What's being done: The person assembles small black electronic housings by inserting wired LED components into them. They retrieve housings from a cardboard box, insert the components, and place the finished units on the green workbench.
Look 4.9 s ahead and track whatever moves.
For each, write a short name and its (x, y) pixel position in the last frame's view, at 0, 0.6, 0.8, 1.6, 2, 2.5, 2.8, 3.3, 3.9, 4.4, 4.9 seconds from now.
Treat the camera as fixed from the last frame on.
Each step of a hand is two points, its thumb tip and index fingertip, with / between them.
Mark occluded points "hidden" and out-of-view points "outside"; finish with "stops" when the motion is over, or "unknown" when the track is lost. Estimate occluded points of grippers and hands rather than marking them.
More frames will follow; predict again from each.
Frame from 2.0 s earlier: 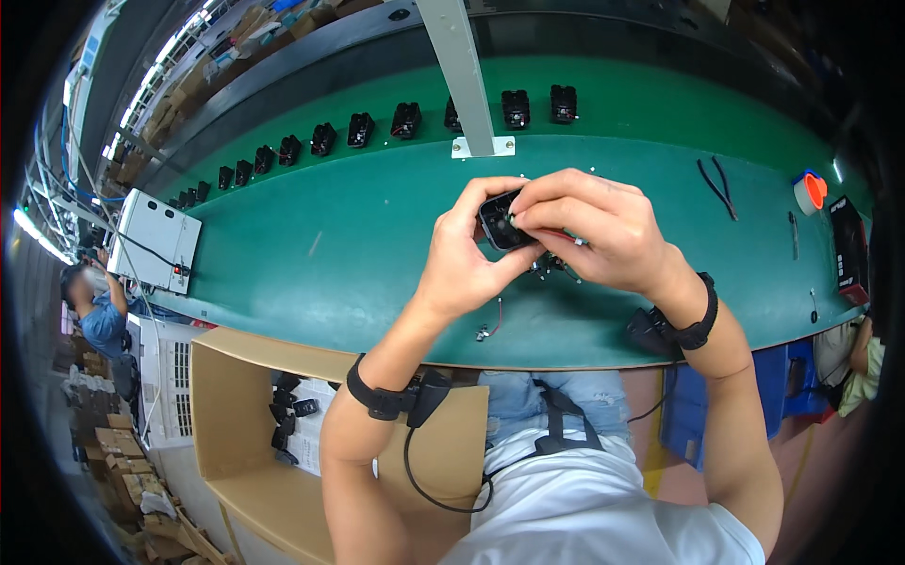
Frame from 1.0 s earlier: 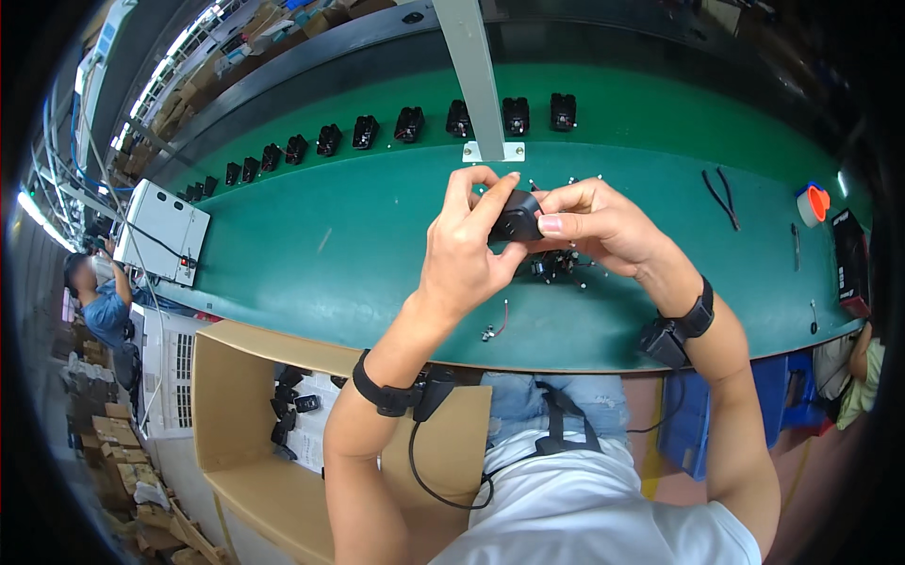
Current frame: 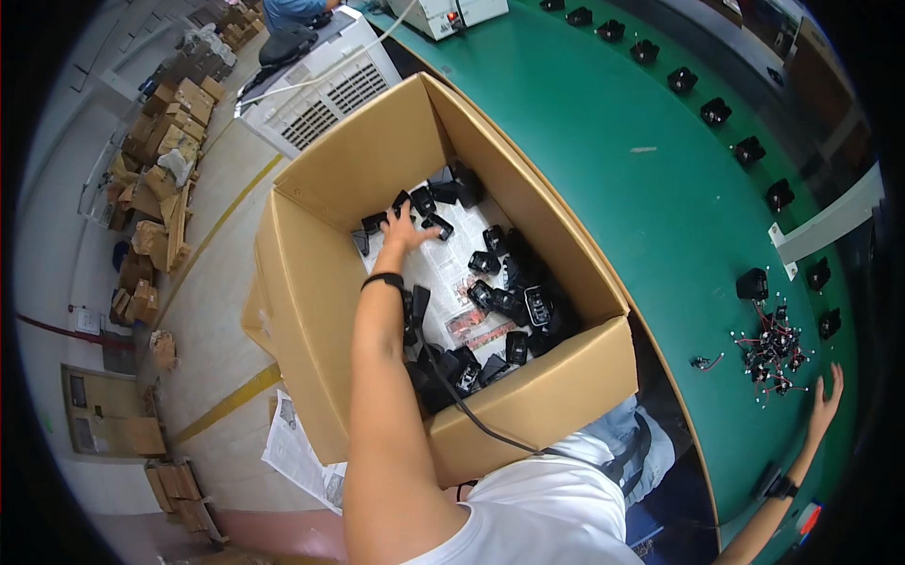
black plastic housing: hidden hidden hidden hidden hidden (519, 339) (525, 349) (624, 163) (749, 216) (780, 337) (764, 365)
left hand: (439, 236)/(407, 200) (492, 241)/(469, 203) (502, 271)/(493, 241) (531, 362)/(527, 304) (527, 361)/(537, 314) (522, 361)/(537, 334) (520, 375)/(547, 352) (623, 214)/(660, 158) (738, 239)/(764, 205) (784, 344)/(789, 323) (757, 370)/(774, 357)
right hand: (824, 381)/(835, 363) (806, 441)/(812, 428) (805, 443)/(811, 429) (805, 441)/(810, 428) (806, 440)/(811, 427) (805, 438)/(809, 424) (804, 437)/(808, 424) (796, 434)/(798, 425) (804, 395)/(812, 382) (767, 394)/(777, 384) (775, 395)/(784, 379)

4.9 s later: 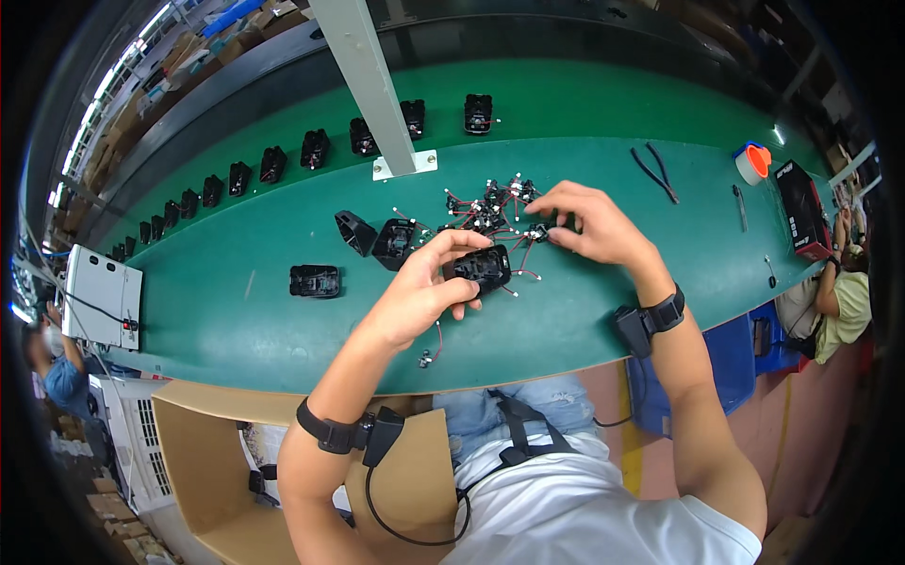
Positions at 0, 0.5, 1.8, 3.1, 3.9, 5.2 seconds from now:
black plastic housing: (481, 270) (479, 257) (486, 238) (500, 275) (488, 276) (445, 124)
black plastic housing: (355, 232) (355, 232) (355, 232) (355, 232) (355, 232) (362, 204)
wired LED component: (536, 233) (541, 220) (515, 252) (508, 286) hidden hidden
left hand: (475, 288)/(485, 246) (480, 278)/(483, 236) (486, 264)/(481, 219) (492, 254)/(505, 263) (494, 229)/(475, 249) (383, 220)/(354, 191)
right hand: (553, 233)/(540, 215) (544, 224)/(542, 213) (528, 257)/(526, 245) (524, 286)/(519, 269) (523, 294)/(501, 268) (483, 180)/(476, 168)

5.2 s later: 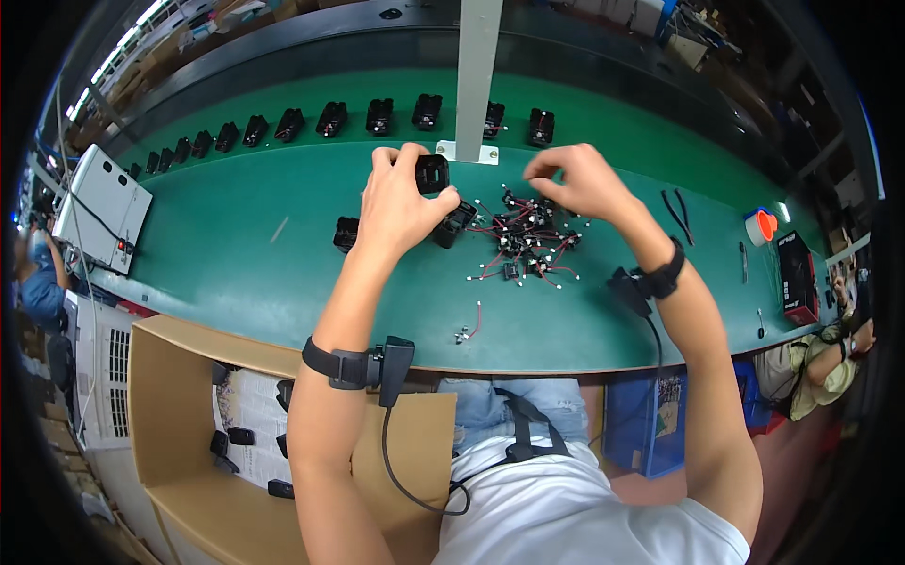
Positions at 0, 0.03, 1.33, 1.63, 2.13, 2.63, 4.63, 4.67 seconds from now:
black plastic housing: (431, 174) (435, 177) (490, 205) (496, 204) (510, 222) (508, 222) (530, 220) (532, 219)
wired LED component: hidden hidden (517, 204) (518, 206) (536, 211) (528, 218) (529, 235) (529, 235)
left hand: (444, 195)/(419, 162) (450, 197)/(429, 159) (518, 216)/(498, 208) (515, 219)/(502, 209) (518, 240)/(522, 192) (527, 238)/(519, 208) (522, 264)/(523, 183) (527, 265)/(525, 183)
right hand: (540, 184)/(534, 172) (531, 188)/(526, 176) (536, 220)/(533, 199) (530, 206)/(527, 205) (546, 212)/(550, 202) (540, 220)/(545, 210) (540, 243)/(543, 232) (539, 243)/(542, 232)

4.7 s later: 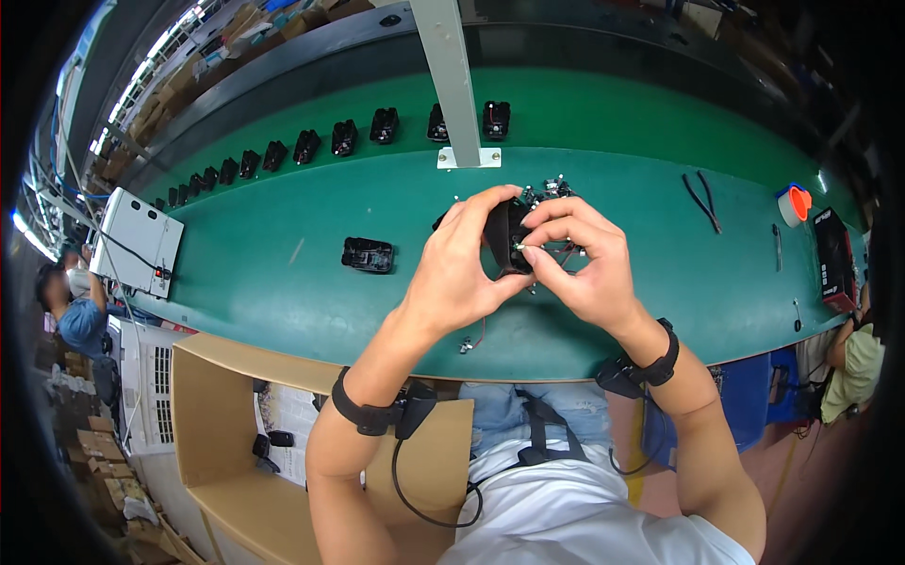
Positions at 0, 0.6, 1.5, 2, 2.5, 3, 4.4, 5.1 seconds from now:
black plastic housing: (508, 236) (518, 248) (548, 119) (491, 118) stops
black plastic housing: (438, 222) (438, 222) (458, 225) (458, 204) (488, 225) (520, 250) (517, 276) (519, 288)
wired LED component: hidden hidden hidden (572, 191) (578, 196) (566, 221) (547, 249) (512, 305)
left hand: (525, 274)/(513, 191) (527, 269)/(522, 199) (470, 251)/(445, 202) (447, 223)/(443, 183) (472, 245)/(476, 203) (493, 266)/(520, 224) (524, 236)/(533, 255) (501, 226)/(511, 256)
right hand: (533, 253)/(535, 241) (542, 261)/(530, 262) (555, 138)/(553, 121) (575, 210)/(571, 181) (585, 185)/(585, 182) (579, 217)/(559, 209) (552, 254)/(551, 244) (524, 311)/(526, 297)

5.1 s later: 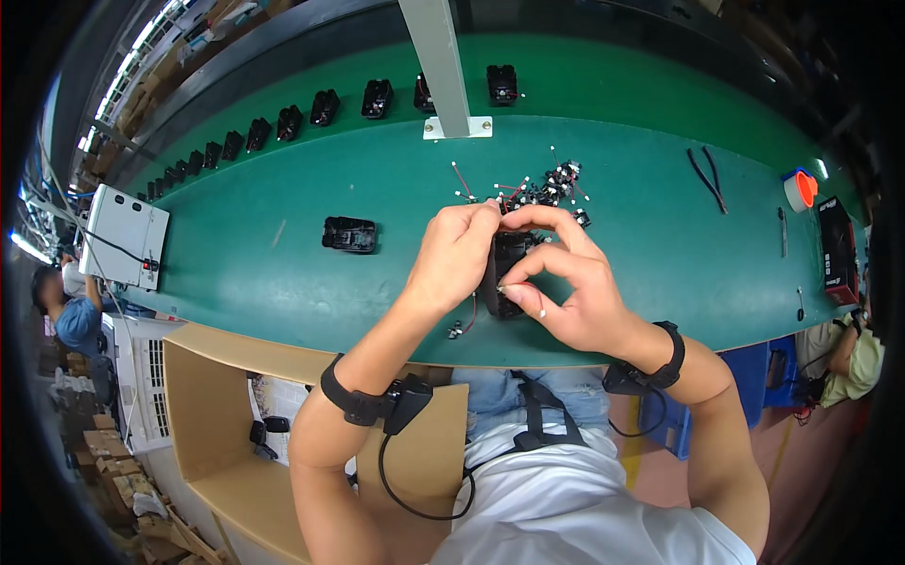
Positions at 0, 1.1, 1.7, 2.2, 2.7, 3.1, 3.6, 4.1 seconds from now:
black plastic housing: (509, 273) (525, 233) (513, 261) (522, 61) (512, 89) stops
black plastic housing: (349, 234) (349, 234) (349, 234) (377, 233) (405, 231) (426, 213) (438, 215) (437, 208)
left hand: (491, 202)/(503, 234) (518, 206)/(517, 203) (519, 229)/(497, 232) (413, 191)/(369, 160) (402, 250)/(389, 209) (420, 241)/(416, 179) (421, 246)/(419, 180) (438, 239)/(439, 170)
right hand: (515, 296)/(517, 281) (571, 227)/(528, 217) (567, 238)/(521, 243) (536, 102)/(542, 88) (536, 123)/(531, 111) (476, 199)/(490, 183) (751, 169)/(756, 167) (577, 172)/(571, 162)

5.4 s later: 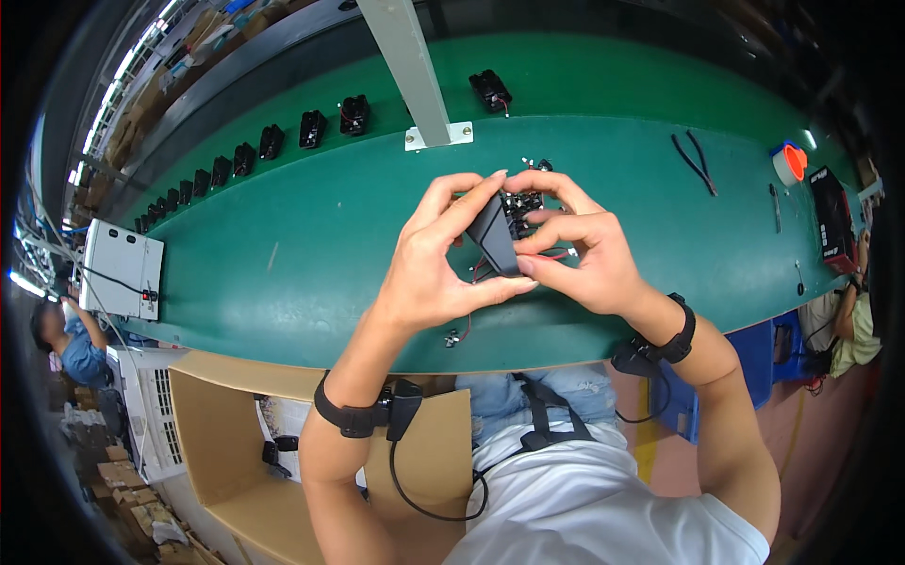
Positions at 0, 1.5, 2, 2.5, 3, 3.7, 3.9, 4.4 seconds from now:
black plastic housing: (498, 234) (548, 85) stops
black plastic housing: hidden hidden hidden (333, 410) (357, 240) (520, 238) (529, 245) (558, 242)
black plastic housing: hidden hidden hidden hidden (391, 258) (450, 236) stops
wired LED component: hidden (548, 167) (547, 166) (579, 158) (582, 174) (543, 213) (540, 220) (565, 229)
left hand: (520, 283)/(506, 176) (280, 399)/(282, 402) (367, 403)/(362, 400) (349, 417)/(342, 407) (377, 261)/(360, 231) (497, 202)/(531, 233) (514, 211)/(541, 229) (548, 276)/(533, 213)
right hand: (527, 267)/(520, 250) (581, 110)/(574, 87) (548, 181)/(541, 163) (590, 156)/(577, 146) (588, 183)/(584, 157) (560, 218)/(555, 206) (557, 224)/(552, 213) (578, 231)/(582, 219)

